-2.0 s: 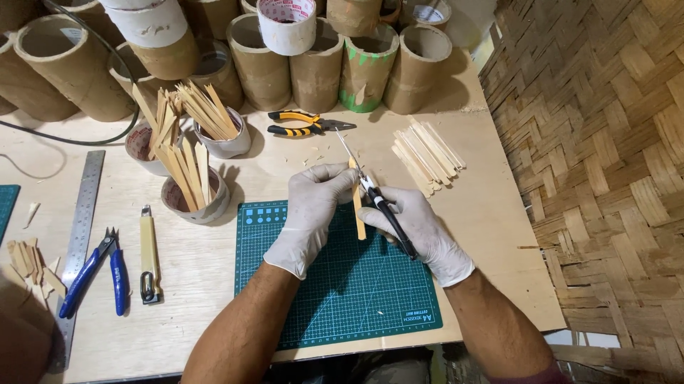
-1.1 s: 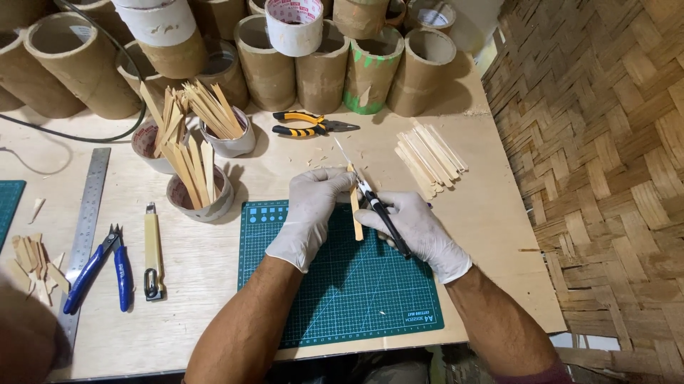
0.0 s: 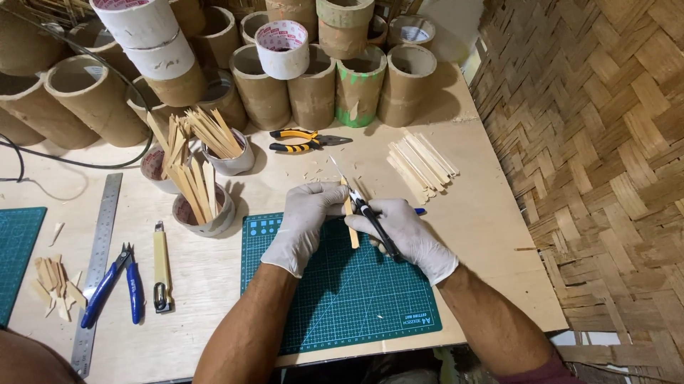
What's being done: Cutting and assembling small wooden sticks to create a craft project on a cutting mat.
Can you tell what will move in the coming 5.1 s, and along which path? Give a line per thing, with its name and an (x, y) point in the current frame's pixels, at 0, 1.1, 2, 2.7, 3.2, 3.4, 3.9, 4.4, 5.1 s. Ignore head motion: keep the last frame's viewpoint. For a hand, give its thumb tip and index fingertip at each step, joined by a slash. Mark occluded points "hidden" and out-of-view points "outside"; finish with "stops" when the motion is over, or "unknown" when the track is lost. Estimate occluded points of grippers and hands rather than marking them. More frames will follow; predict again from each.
black and white scissors: (362, 206) (387, 173) (424, 155) (453, 158) (435, 168) (438, 165) (441, 162) (390, 177) (371, 197)
flat wooden craft stick: (349, 213) (343, 181) (180, 171) hidden hidden hidden hidden hidden hidden
flat wooden craft stick: hidden hidden hidden hidden hidden hidden hidden (358, 176) (349, 193)
left hand: (355, 186)/(350, 188) (348, 185)/(346, 178) (196, 176)/(184, 169) (344, 188)/(360, 175) (355, 191)/(364, 185) (357, 192)/(364, 186) (355, 192)/(362, 186) (340, 166)/(345, 156) (351, 173)/(346, 161)
right hand: (347, 222)/(355, 224) (369, 189)/(378, 175) (402, 168)/(419, 158) (447, 170)/(455, 161) (437, 182)/(442, 169) (439, 181)/(443, 166) (442, 176)/(444, 165) (367, 202)/(374, 194) (357, 220)/(358, 204)

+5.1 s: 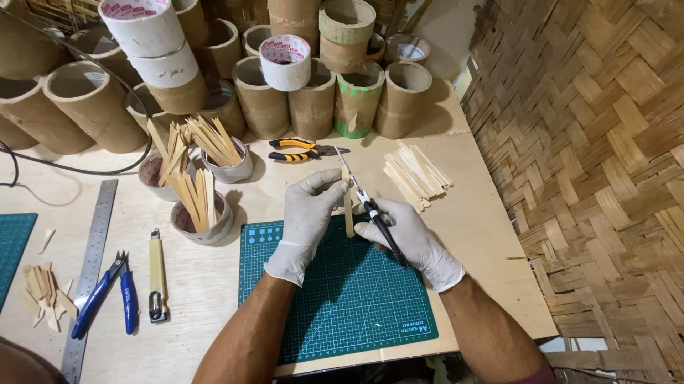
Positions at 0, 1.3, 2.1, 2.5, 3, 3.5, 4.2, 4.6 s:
black and white scissors: (370, 207) (367, 211) (362, 215) (357, 213) (366, 206) (365, 209) stops
flat wooden craft stick: (347, 203) (351, 218) (346, 220) (344, 221) (333, 201) (342, 208) (343, 210) (344, 215)
left hand: (350, 184)/(345, 171) (354, 196)/(349, 189) (347, 198)/(343, 194) (343, 199)/(339, 195) (332, 177)/(333, 172) (343, 183)/(340, 176) (345, 185)/(340, 177) (348, 188)/(344, 181)
right hand: (356, 230)/(357, 214) (355, 233)/(355, 221) (346, 232)/(358, 232) (342, 234)/(353, 234) (350, 224)/(355, 211) (350, 229)/(354, 219) (348, 234)/(352, 224) (350, 234)/(353, 225)

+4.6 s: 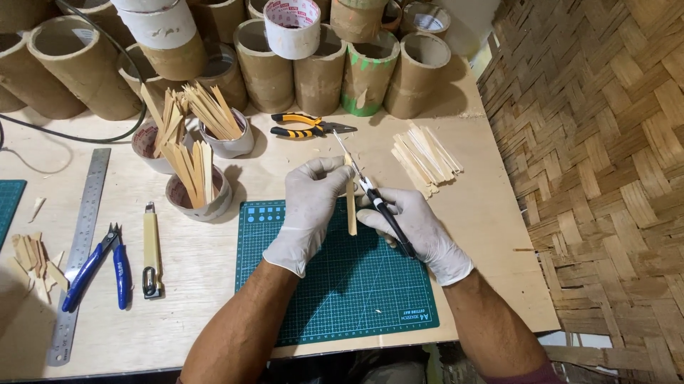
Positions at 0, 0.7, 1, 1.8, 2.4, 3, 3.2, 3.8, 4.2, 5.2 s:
black and white scissors: (373, 194) (372, 193) (370, 193) (374, 189) (375, 190) (376, 190) (375, 190) (387, 171) (384, 173) (416, 155)
flat wooden craft stick: (351, 196) (354, 201) (353, 202) (348, 195) (352, 197) (355, 200) (355, 198) (346, 173) (348, 166) (326, 154)
left hand: (357, 168)/(352, 161) (359, 172)/(356, 169) (358, 174)/(355, 172) (356, 170)/(356, 162) (364, 174)/(361, 163) (365, 169)/(360, 167) (362, 168)/(358, 166) (352, 164)/(351, 156) (350, 164)/(354, 154) (330, 149)/(335, 154)
right hand: (357, 217)/(359, 208) (358, 217)/(364, 211) (354, 218)/(364, 216) (359, 208)/(360, 200) (357, 210)/(359, 200) (358, 212)/(370, 215) (357, 212)/(367, 212) (364, 193)/(377, 169) (369, 191)/(374, 171) (396, 170)/(409, 152)

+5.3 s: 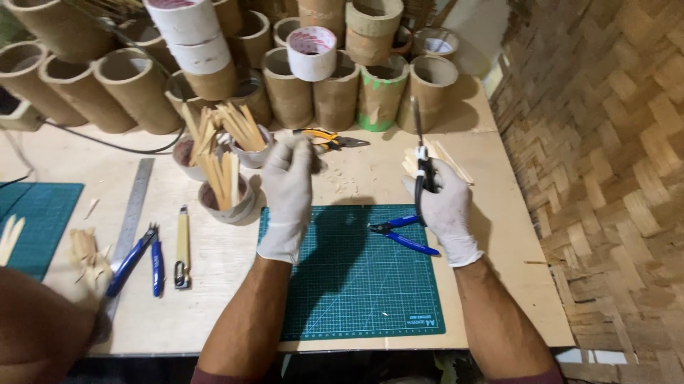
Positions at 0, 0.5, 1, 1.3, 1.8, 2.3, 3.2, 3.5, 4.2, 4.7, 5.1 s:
black and white scissors: (424, 163) (436, 159) (503, 153) (466, 162) (467, 159) (395, 184) (334, 263) stops
flat wooden craft stick: (302, 144) (212, 140) hidden hidden hidden hidden hidden hidden hidden hidden hidden
flat wooden craft stick: hidden hidden hidden hidden hidden (372, 191) (340, 170) (346, 171) (338, 172) (336, 171) (327, 163)
left hand: (306, 140)/(313, 139) (206, 137)/(205, 134) (209, 150)/(207, 138) (214, 134)/(201, 141) (325, 153)/(331, 145) (378, 173)/(378, 179) (342, 151)/(348, 143) (350, 155)/(355, 149) (341, 154)/(330, 123) (334, 155)/(325, 125) (324, 144)/(328, 135)
right hand: (404, 177)/(418, 161) (414, 171)/(432, 157) (478, 164)/(498, 151) (460, 169)/(466, 160) (460, 167)/(467, 159) (376, 210)/(381, 193) (342, 270)/(344, 245) (379, 222)/(390, 168) (363, 216)/(368, 216) (367, 240)/(358, 238) (356, 301)/(363, 277)

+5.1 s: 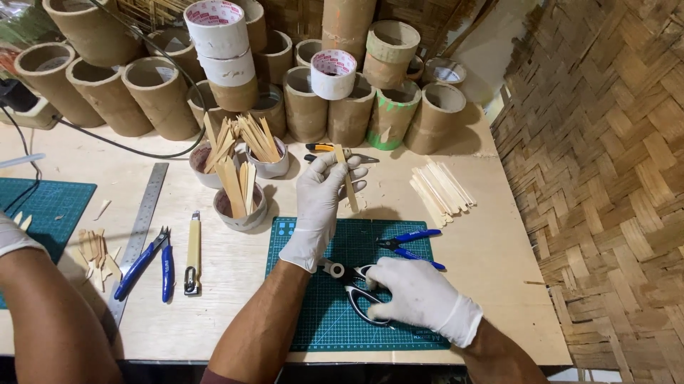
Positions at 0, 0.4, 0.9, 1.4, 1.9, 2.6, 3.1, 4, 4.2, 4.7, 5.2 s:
black and white scissors: (347, 275) (348, 275) (348, 278) (373, 294) (503, 307) (442, 257) (495, 279) (454, 323) (453, 321) (463, 327) (427, 307)
flat wooden craft stick: (346, 179) (345, 177) (344, 179) (334, 166) (334, 227) (262, 318) (256, 328) (256, 341) (255, 338) (250, 333) (310, 293)
blue-handled flush cutters: (407, 246) (407, 246) (407, 246) (407, 246) (407, 246) (412, 248) (461, 263) (470, 267) stops
left hand: (345, 161)/(348, 153) (345, 159)/(347, 156) (342, 159)/(347, 157) (334, 154)/(336, 151) (343, 222)/(347, 242) (281, 336)/(266, 304) (274, 332)/(269, 309) (273, 341)/(269, 322) (275, 340)/(267, 320) (270, 348)/(263, 316) (301, 271)/(318, 269)
right hand: (368, 314)/(374, 291) (360, 325)/(366, 288) (367, 315)/(366, 287) (386, 320)/(380, 278) (468, 332)/(484, 308) (433, 271)/(442, 247) (484, 282)/(492, 277) (444, 340)/(459, 309) (444, 340)/(459, 309) (444, 347)/(459, 313) (405, 323)/(411, 291)

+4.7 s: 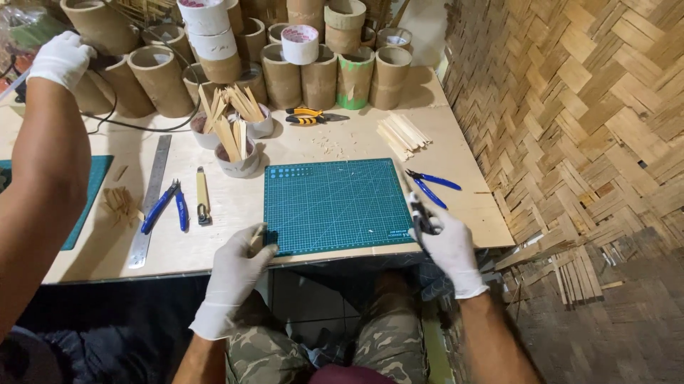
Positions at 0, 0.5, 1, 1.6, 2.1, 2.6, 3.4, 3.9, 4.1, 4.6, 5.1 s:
black and white scissors: (418, 209) (386, 192) (350, 159) stops
flat wooden craft stick: (256, 236) (298, 196) (323, 164) (323, 168) (324, 165) (324, 166) (330, 171) stops
left hand: (273, 244)/(265, 225) (289, 178)/(303, 177) (325, 138)/(324, 143) (321, 145)/(321, 146) (325, 144)/(325, 142) (326, 145)/(326, 143) (330, 150)/(329, 152) (330, 150)/(329, 153) (329, 151)/(330, 154) (328, 153)/(328, 156) (332, 157)/(331, 159)
right hand: (407, 229)/(418, 208) (373, 210)/(376, 189) (338, 171)/(340, 161) (339, 174)/(336, 168) (336, 178)/(336, 167) (335, 180)/(334, 168) (337, 178)/(335, 166) stops

